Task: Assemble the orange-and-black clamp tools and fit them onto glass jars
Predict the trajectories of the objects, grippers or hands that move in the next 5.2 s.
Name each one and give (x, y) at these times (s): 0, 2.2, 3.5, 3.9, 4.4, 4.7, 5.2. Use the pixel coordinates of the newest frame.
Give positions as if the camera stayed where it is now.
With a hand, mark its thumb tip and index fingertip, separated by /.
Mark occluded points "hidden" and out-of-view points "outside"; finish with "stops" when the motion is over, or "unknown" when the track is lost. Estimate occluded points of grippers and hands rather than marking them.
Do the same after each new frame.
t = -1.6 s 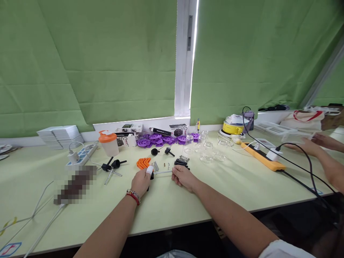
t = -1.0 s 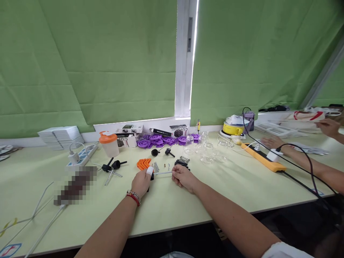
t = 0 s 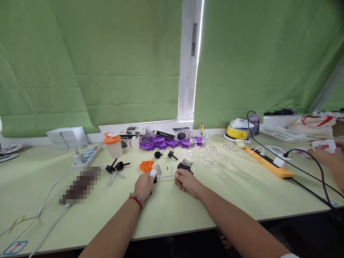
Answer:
black knob with metal rod and side handle: (157, 178) (163, 154) stops
black knob with metal rod and side handle: (119, 167) hidden (152, 167) (145, 169) (144, 170) (145, 169) (157, 177)
right hand: (174, 174)/(176, 179) (169, 156)/(170, 157) (160, 162)/(160, 167) (170, 168)/(168, 170) (170, 172)/(166, 173) (169, 167)/(167, 169) (176, 174)/(179, 175)

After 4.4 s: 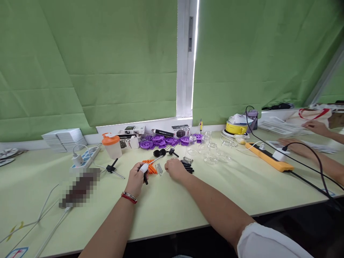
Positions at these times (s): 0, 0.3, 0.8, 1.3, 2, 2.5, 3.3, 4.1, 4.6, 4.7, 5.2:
black knob with metal rod and side handle: (145, 170) (146, 169) (157, 177) stops
left hand: (148, 165)/(148, 167) (149, 166)/(149, 167) (161, 172)/(159, 178) (162, 173)/(160, 180) (162, 173)/(160, 179) (160, 172)/(161, 178) stops
right hand: (171, 170)/(167, 172) (170, 166)/(168, 167) (177, 173)/(181, 173) (176, 171)/(179, 172) (177, 173)/(180, 173) (178, 172)/(180, 173) (177, 171)/(180, 178) (175, 169)/(180, 178) (176, 166)/(179, 177) (177, 166)/(179, 175) (179, 175)/(179, 174)

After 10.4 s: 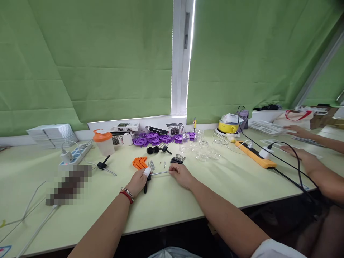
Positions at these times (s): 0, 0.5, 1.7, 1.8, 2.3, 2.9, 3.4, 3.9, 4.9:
black knob with metal rod and side handle: (150, 177) (150, 176) (160, 145) (168, 142) (170, 147) (170, 148) (168, 147) stops
black knob with metal rod and side handle: (102, 166) (102, 166) (102, 166) (102, 166) (109, 170) (111, 169) (109, 171) (119, 161) (146, 180)
left hand: (150, 169)/(152, 175) (150, 168)/(152, 175) (126, 163)/(123, 160) (121, 167)/(118, 165) (131, 169)/(127, 169) (118, 173)/(118, 164) (115, 174)/(115, 169) (124, 160)/(120, 158) (150, 169)/(152, 181)
right hand: (170, 172)/(170, 173) (170, 172)/(170, 174) (166, 152)/(167, 154) (172, 147)/(173, 151) (175, 151)/(176, 152) (174, 152)/(177, 153) (170, 154)/(170, 156) (162, 162)/(161, 164) (165, 166)/(166, 167)

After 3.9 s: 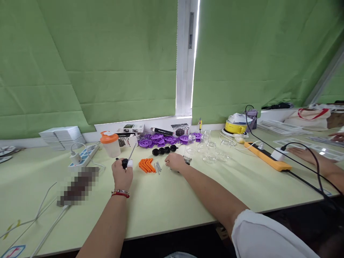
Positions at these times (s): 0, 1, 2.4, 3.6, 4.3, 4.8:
black knob with metal rod and side handle: (126, 163) (154, 183) (156, 180) stops
left hand: (130, 161)/(127, 160) (157, 171)/(159, 183) (158, 175)/(156, 180) (158, 174)/(156, 180) stops
right hand: (168, 164)/(167, 166) (172, 168)/(173, 169) (175, 173)/(177, 172) (176, 173)/(177, 176) (175, 170)/(177, 175) (175, 169)/(177, 173)

